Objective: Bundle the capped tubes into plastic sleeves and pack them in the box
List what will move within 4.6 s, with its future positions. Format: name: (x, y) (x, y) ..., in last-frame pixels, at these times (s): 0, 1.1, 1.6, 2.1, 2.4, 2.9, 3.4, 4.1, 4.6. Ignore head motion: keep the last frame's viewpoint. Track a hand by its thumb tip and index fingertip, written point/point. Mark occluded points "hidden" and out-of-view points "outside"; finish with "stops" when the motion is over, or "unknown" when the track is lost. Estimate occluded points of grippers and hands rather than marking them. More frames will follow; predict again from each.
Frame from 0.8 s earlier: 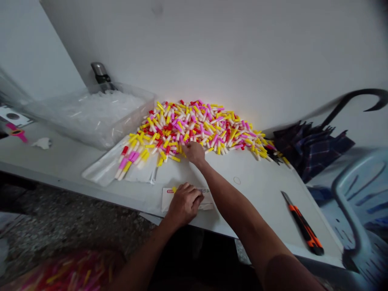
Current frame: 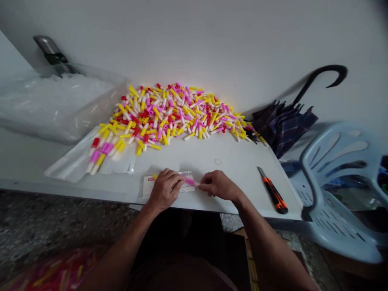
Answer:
white tube with red cap: hidden hidden hidden (203, 171) (200, 176) (198, 180) (186, 179) (183, 180) hidden
right hand: (198, 186)/(202, 190) (186, 172)/(187, 169) (149, 140)/(148, 139) (206, 170)/(202, 169) (206, 172)/(199, 168) (202, 183)/(203, 188) (191, 183)/(190, 186) (193, 187)/(187, 187) (189, 190)/(182, 192)

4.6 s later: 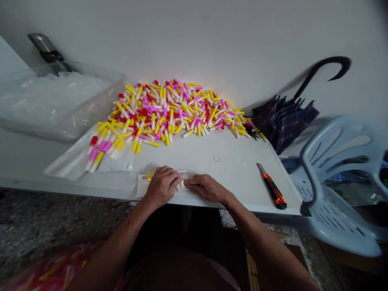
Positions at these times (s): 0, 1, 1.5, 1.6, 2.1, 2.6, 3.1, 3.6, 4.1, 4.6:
white tube with pink cap: hidden hidden (171, 133) (186, 135) (198, 169) (193, 179) (185, 179) (184, 182) (183, 181) hidden
right hand: (188, 187)/(180, 188) (171, 137)/(171, 136) (168, 133)/(168, 132) (184, 134)/(184, 136) (196, 171)/(194, 166) (198, 181)/(196, 181) (191, 184)/(187, 184) (191, 190)/(189, 177) (191, 186)/(187, 176) (191, 190)/(187, 169)

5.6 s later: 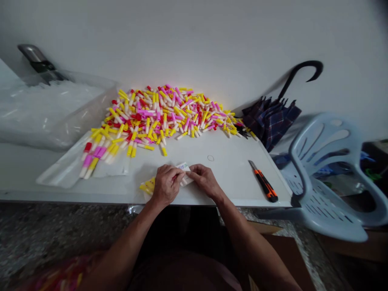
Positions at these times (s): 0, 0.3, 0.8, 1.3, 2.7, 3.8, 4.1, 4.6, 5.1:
clear plastic sleeve of capped tubes: (165, 183) (170, 183) (171, 191) (171, 200) (183, 198) (292, 270) (296, 261) (290, 265) (276, 262)
white printed card: (168, 180) (172, 180) (173, 188) (173, 199) (218, 159) stops
white tube with pink cap: hidden hidden (178, 188) (177, 196) (185, 190) hidden hidden hidden hidden
white tube with red cap: hidden (180, 180) (183, 185) (181, 191) (187, 184) hidden hidden hidden hidden
left hand: (184, 173)/(184, 175) (186, 172)/(181, 166) (188, 177)/(184, 180) (189, 183)/(183, 186) (189, 178)/(187, 182) (250, 219)/(243, 219) (243, 217)/(238, 217) (240, 219)/(235, 218) (247, 227)/(242, 225)
right hand: (187, 172)/(189, 171) (188, 174)/(192, 178) (188, 176)/(193, 179) (189, 177)/(193, 184) (198, 176)/(196, 190) (307, 272)/(296, 278) (329, 277)/(316, 278) (306, 269)/(295, 274) (324, 277)/(311, 280)

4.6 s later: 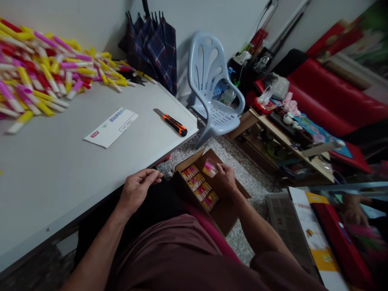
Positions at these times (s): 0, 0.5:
clear plastic sleeve of capped tubes: (210, 168) (199, 176)

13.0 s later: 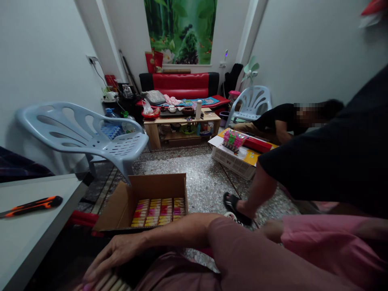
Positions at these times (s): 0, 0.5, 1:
clear plastic sleeve of capped tubes: (108, 284) outside outside

